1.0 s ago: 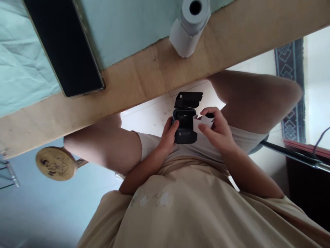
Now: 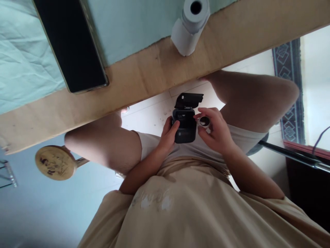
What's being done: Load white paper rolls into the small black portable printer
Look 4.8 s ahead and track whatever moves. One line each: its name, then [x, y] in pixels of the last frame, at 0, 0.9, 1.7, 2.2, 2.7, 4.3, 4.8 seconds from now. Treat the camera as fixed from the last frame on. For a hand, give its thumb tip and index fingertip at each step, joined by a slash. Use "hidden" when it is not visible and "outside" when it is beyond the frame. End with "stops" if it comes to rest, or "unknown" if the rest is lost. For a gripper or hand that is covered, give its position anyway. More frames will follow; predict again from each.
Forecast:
thin white paper roll: [204, 123] [188, 125] [186, 136] [187, 136] [187, 131] [286, 44] [237, 17]
left hand: [179, 119]/[178, 119] [187, 130]/[179, 117] [182, 123]/[179, 119] [173, 117]/[178, 118] [178, 119]/[180, 119] [184, 121]/[183, 120] [184, 120]/[183, 119]
right hand: [199, 127]/[196, 111] [195, 127]/[194, 120] [184, 128]/[187, 110] [188, 127]/[190, 107] [191, 122]/[197, 109] [241, 63]/[253, 46] [267, 14]/outside

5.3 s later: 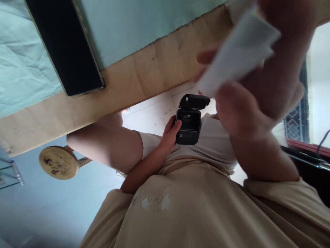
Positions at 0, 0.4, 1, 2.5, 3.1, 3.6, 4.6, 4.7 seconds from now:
small black portable printer: [189, 125] [188, 127] [187, 127] [187, 127] [186, 125] [188, 122] [193, 119] [193, 119]
thick white paper roll: [197, 91] [202, 119] [188, 123] [186, 140] [186, 137] [189, 135] [193, 133] [193, 133]
left hand: [182, 118]/[181, 118] [182, 120]/[181, 119] [182, 121]/[181, 120] [185, 124]/[181, 120] [182, 123]/[179, 118] unknown

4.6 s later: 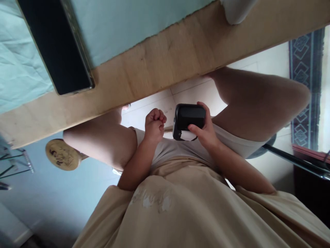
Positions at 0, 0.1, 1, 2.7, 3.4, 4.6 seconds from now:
left hand: [162, 124]/[155, 120] [167, 123]/[159, 118] [166, 109]/[155, 103] [159, 107]/[158, 103] [154, 107]/[159, 126] [160, 125]/[154, 126]

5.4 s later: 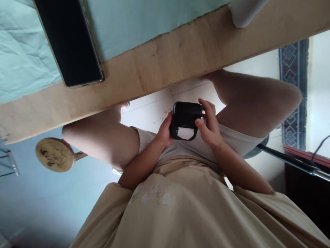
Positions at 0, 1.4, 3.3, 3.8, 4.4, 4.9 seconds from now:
thin white paper roll: [247, 12] [247, 12] hidden [190, 115] [185, 119] [187, 129]
thick white paper roll: [185, 133] [185, 127] [180, 14] stops
left hand: [172, 108]/[181, 111] [180, 118]/[179, 117] [171, 111]/[173, 114] [181, 115]/[179, 115] [178, 118]/[175, 112] [185, 128]/[177, 111]
right hand: [195, 121]/[197, 100] [188, 124]/[184, 119] unknown

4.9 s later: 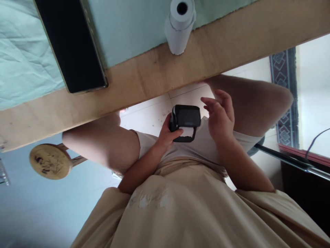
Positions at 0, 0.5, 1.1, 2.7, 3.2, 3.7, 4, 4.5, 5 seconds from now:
thin white paper roll: [187, 131] [183, 136] [180, 134] hidden hidden [249, 5] stops
thick white paper roll: [179, 26] [179, 26] [179, 26] [179, 26] [179, 26] [197, 91] [203, 114] [183, 120] [184, 125]
left hand: [185, 130]/[177, 114] [176, 121]/[177, 116] [169, 113]/[176, 116] [179, 118]/[177, 118] [174, 116]/[175, 117] [172, 115]/[174, 116] [174, 115]/[175, 116] [174, 117]/[174, 116] [183, 130]/[175, 114]
right hand: [211, 104]/[211, 93] [181, 127]/[186, 109] [182, 134]/[184, 110] unknown

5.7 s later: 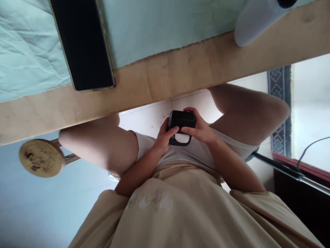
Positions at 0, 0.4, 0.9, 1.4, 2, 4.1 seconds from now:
small black portable printer: [181, 126] [183, 126] [187, 125] [181, 130] [179, 127] [184, 133]
thick white paper roll: [181, 138] [182, 136] [183, 135] [179, 143] [177, 143] [184, 149]
left hand: [180, 125]/[177, 118] [178, 123]/[176, 119] [157, 135]/[142, 140] [115, 167]/[99, 178] [112, 165]/[101, 167] [113, 170]/[100, 185]
right hand: [179, 130]/[183, 111] [182, 124]/[187, 109] [185, 123]/[192, 111] [178, 131]/[185, 117] [175, 132]/[183, 118] [181, 141]/[185, 120]

